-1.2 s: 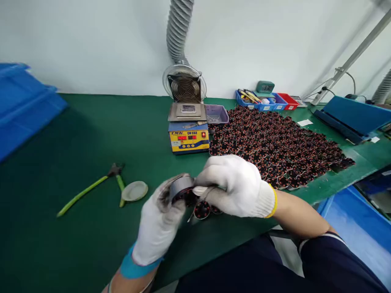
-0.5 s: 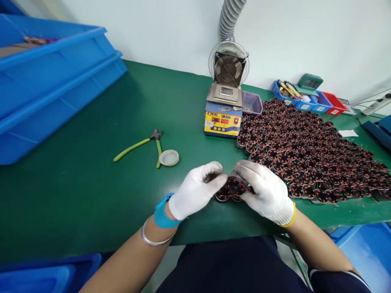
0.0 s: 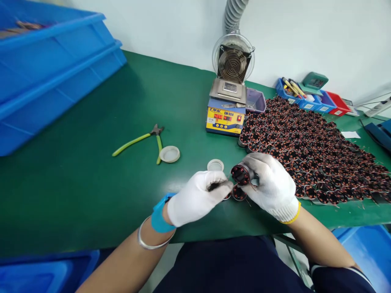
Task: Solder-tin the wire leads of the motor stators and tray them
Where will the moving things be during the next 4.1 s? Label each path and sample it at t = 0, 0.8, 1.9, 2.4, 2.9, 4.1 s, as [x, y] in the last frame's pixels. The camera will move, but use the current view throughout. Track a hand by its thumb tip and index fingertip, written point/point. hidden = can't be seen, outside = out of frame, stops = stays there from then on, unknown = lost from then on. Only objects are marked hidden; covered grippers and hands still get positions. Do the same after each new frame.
copper-wound motor stator: [241, 174] [234, 172] [230, 156] [230, 130] hidden [295, 178]
left hand: [231, 186]/[217, 198] [211, 165]/[205, 174] [163, 136]/[170, 148] [164, 138]/[172, 149] [180, 140]/[181, 149] unknown
right hand: [246, 175]/[243, 162] [238, 175]/[233, 162] [227, 157]/[227, 151] [227, 128]/[231, 127] unknown

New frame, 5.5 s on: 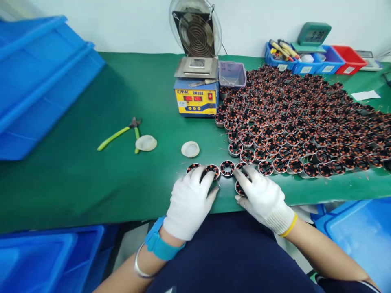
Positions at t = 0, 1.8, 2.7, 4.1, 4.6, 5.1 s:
copper-wound motor stator: [241, 187] [44, 268] outside hidden hidden hidden
copper-wound motor stator: [212, 173] outside hidden hidden hidden hidden
copper-wound motor stator: [227, 168] outside hidden hidden hidden hidden
copper-wound motor stator: [242, 170] outside hidden hidden hidden hidden
copper-wound motor stator: hidden hidden hidden [230, 149] [214, 163] [192, 154]
left hand: [213, 184]/[212, 175] outside outside [146, 185]/[157, 160] [196, 148]/[207, 148] [195, 151]/[194, 138]
right hand: [241, 195]/[233, 171] [51, 278]/[6, 266] outside [231, 165]/[231, 142] [219, 169]/[210, 151] [205, 160]/[201, 158]

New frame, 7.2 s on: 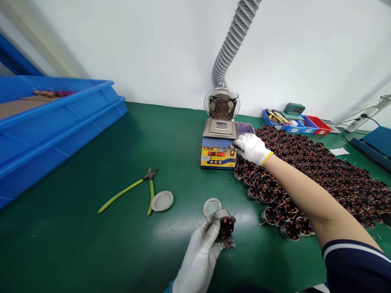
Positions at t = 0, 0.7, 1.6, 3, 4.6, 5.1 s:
small metal scraper: [230, 147] [241, 122] [237, 123] [228, 124] [233, 126] [229, 125]
left hand: [218, 217]/[226, 216] [215, 215]/[221, 207] [217, 217]/[222, 211] [217, 217]/[224, 214] [217, 222]/[225, 218] [218, 221]/[227, 223]
right hand: [236, 150]/[234, 146] [240, 124]/[239, 123] [237, 125]/[238, 124] [234, 125]/[231, 124] [238, 127]/[238, 128] [232, 124]/[232, 127]

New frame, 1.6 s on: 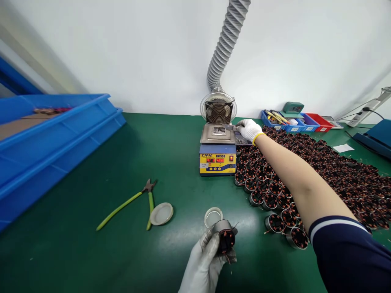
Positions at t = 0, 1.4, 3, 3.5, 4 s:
copper-wound motor stator: [224, 238] [224, 239] [226, 243] [226, 244] [226, 246]
small metal scraper: [235, 127] [225, 128] [230, 130] [227, 130] hidden
left hand: [217, 230]/[223, 222] [217, 231]/[226, 225] [217, 237]/[227, 230] [218, 236]/[228, 236] [218, 237]/[229, 231]

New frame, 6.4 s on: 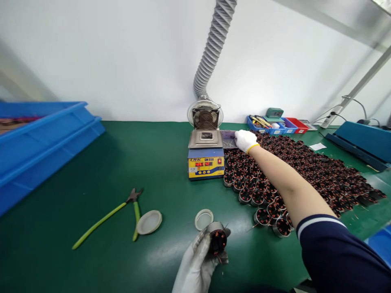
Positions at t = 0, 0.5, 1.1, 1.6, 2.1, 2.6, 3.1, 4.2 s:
copper-wound motor stator: [216, 239] [209, 230] [234, 247] [239, 228] [233, 221] [215, 211] [213, 203] [199, 203]
small metal scraper: [233, 138] [210, 149] stops
left hand: [210, 230]/[220, 227] [202, 219]/[211, 216] [224, 243]/[221, 229] [223, 259]/[222, 262] [189, 225]/[183, 243] [171, 214]/[174, 220] [185, 226]/[184, 235] [173, 212]/[185, 225]
right hand: [237, 137]/[237, 136] [219, 153]/[215, 151] [233, 257]/[220, 232] [243, 233]/[231, 215] [232, 227]/[227, 208] [220, 218]/[214, 203] [214, 203]/[214, 202] [200, 207]/[190, 203]

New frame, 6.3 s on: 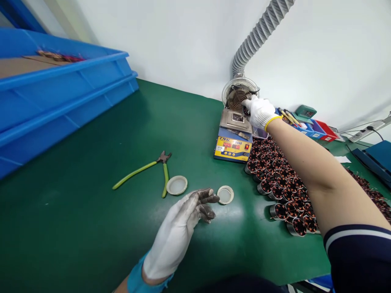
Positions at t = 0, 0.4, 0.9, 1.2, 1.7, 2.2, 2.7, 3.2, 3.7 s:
copper-wound motor stator: hidden [251, 102] [246, 109] [256, 114] [219, 209] [201, 189] stops
copper-wound motor stator: [278, 212] [278, 212] [278, 212] [278, 212] [278, 212] [279, 211] [255, 228] [244, 213] [246, 234]
left hand: [199, 192]/[210, 193] [198, 194]/[211, 195] [198, 190]/[208, 193] [206, 195]/[210, 192] [235, 214]/[222, 200] [210, 193]/[200, 187] [253, 210]/[255, 226] [243, 208]/[245, 211] [239, 205]/[245, 224]

